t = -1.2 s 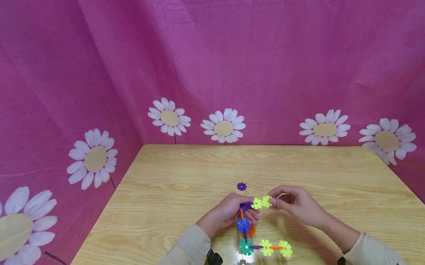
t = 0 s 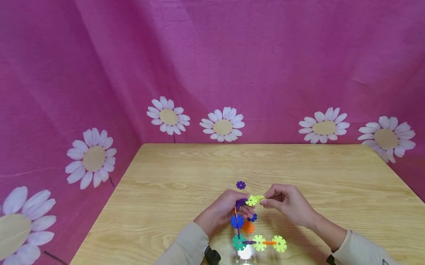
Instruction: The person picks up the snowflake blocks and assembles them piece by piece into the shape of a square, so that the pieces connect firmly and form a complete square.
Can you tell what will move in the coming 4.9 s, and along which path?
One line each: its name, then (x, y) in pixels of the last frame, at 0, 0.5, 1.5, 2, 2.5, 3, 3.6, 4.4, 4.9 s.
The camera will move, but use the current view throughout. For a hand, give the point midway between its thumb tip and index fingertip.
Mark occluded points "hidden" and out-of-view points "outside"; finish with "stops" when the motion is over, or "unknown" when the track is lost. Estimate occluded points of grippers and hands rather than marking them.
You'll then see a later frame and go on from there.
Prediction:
multicolored snowflake block assembly: (237, 222) (240, 226) (232, 236) (230, 234) (231, 234) (228, 231) (230, 232) stops
yellow snowflake block: (260, 199) (261, 201) (252, 208) (250, 207) (250, 207) (247, 204) (248, 205) (249, 208) (250, 208)
blue snowflake block: (253, 217) (253, 217) (253, 217) (253, 217) (254, 214) (254, 211) (262, 201) (261, 206) (260, 205)
left hand: (254, 199) (257, 203) (255, 207) (254, 207) (254, 207) (250, 205) (253, 204) stops
right hand: (263, 199) (264, 201) (256, 201) (256, 210) (254, 212) (255, 204) (262, 192) (259, 199) (258, 199)

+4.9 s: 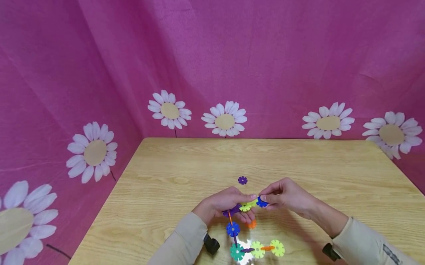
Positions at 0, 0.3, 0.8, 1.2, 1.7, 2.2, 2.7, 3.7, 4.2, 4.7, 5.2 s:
multicolored snowflake block assembly: (233, 230) (233, 231) (239, 233) (235, 238) (230, 245) (227, 246) (230, 242) (234, 243) (236, 241) (239, 241) (255, 256)
yellow snowflake block: (252, 204) (252, 205) (255, 205) (250, 208) (243, 211) (238, 211) (240, 209) (244, 208) (246, 206) (245, 207) (243, 216)
blue snowflake block: (262, 201) (262, 202) (265, 202) (260, 210) (251, 208) (246, 207) (248, 206) (252, 205) (254, 204) (252, 203) (245, 211)
orange snowflake block: (252, 224) (252, 224) (252, 224) (252, 224) (252, 224) (251, 221) (255, 216) (258, 211) (258, 208) (256, 206) (251, 208)
right hand: (260, 195) (260, 196) (261, 195) (257, 199) (255, 202) (250, 219) (255, 214) (260, 212) (259, 211) (257, 210) (253, 210)

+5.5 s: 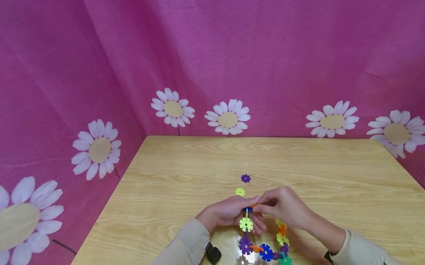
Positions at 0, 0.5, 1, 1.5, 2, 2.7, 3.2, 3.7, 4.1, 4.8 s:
yellow snowflake block: (240, 192) (240, 192) (240, 192) (240, 192) (240, 192) (246, 193) (262, 195) (266, 202) stops
right hand: (256, 206) (260, 194) (253, 194) (244, 189) (242, 191) (247, 192) (261, 194) (267, 198) (267, 197) (263, 199)

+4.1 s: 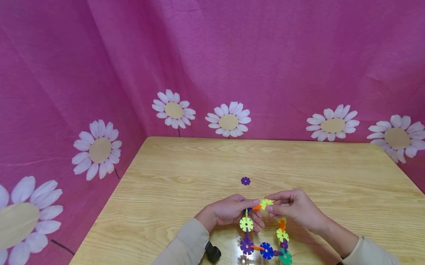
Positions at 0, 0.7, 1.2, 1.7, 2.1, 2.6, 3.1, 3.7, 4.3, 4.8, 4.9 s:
yellow snowflake block: (246, 213) (246, 213) (244, 213) (244, 214) (243, 214) (243, 214) (241, 214) (239, 212) stops
blue snowflake block: (248, 210) (248, 208) (247, 209) (246, 210) (245, 211) (245, 210) (244, 209) (242, 207) stops
orange snowflake block: (256, 208) (255, 206) (254, 207) (253, 207) (254, 208) (253, 208) (251, 207) (249, 205) stops
yellow snowflake block: (266, 204) (263, 204) (262, 204) (261, 207) (261, 208) (261, 207) (259, 206) (256, 204) stops
purple snowflake block: (246, 180) (246, 180) (246, 180) (246, 180) (246, 180) (246, 180) (246, 182) (253, 188) (268, 200) stops
left hand: (262, 207) (263, 205) (260, 205) (258, 206) (258, 208) (258, 207) (256, 206) (254, 204) stops
right hand: (267, 200) (263, 202) (262, 202) (265, 192) (260, 189) (250, 180) (247, 181) (255, 186) (270, 197) (271, 200) (271, 201)

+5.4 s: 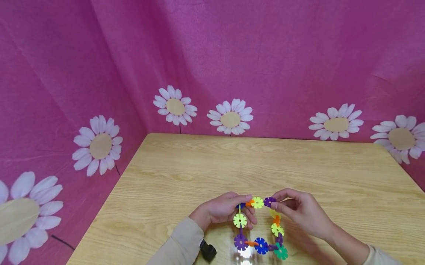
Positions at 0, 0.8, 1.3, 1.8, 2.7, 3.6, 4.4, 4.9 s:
right hand: (271, 200) (272, 204) (271, 202) (280, 193) (283, 203) (279, 203) (278, 202) unknown

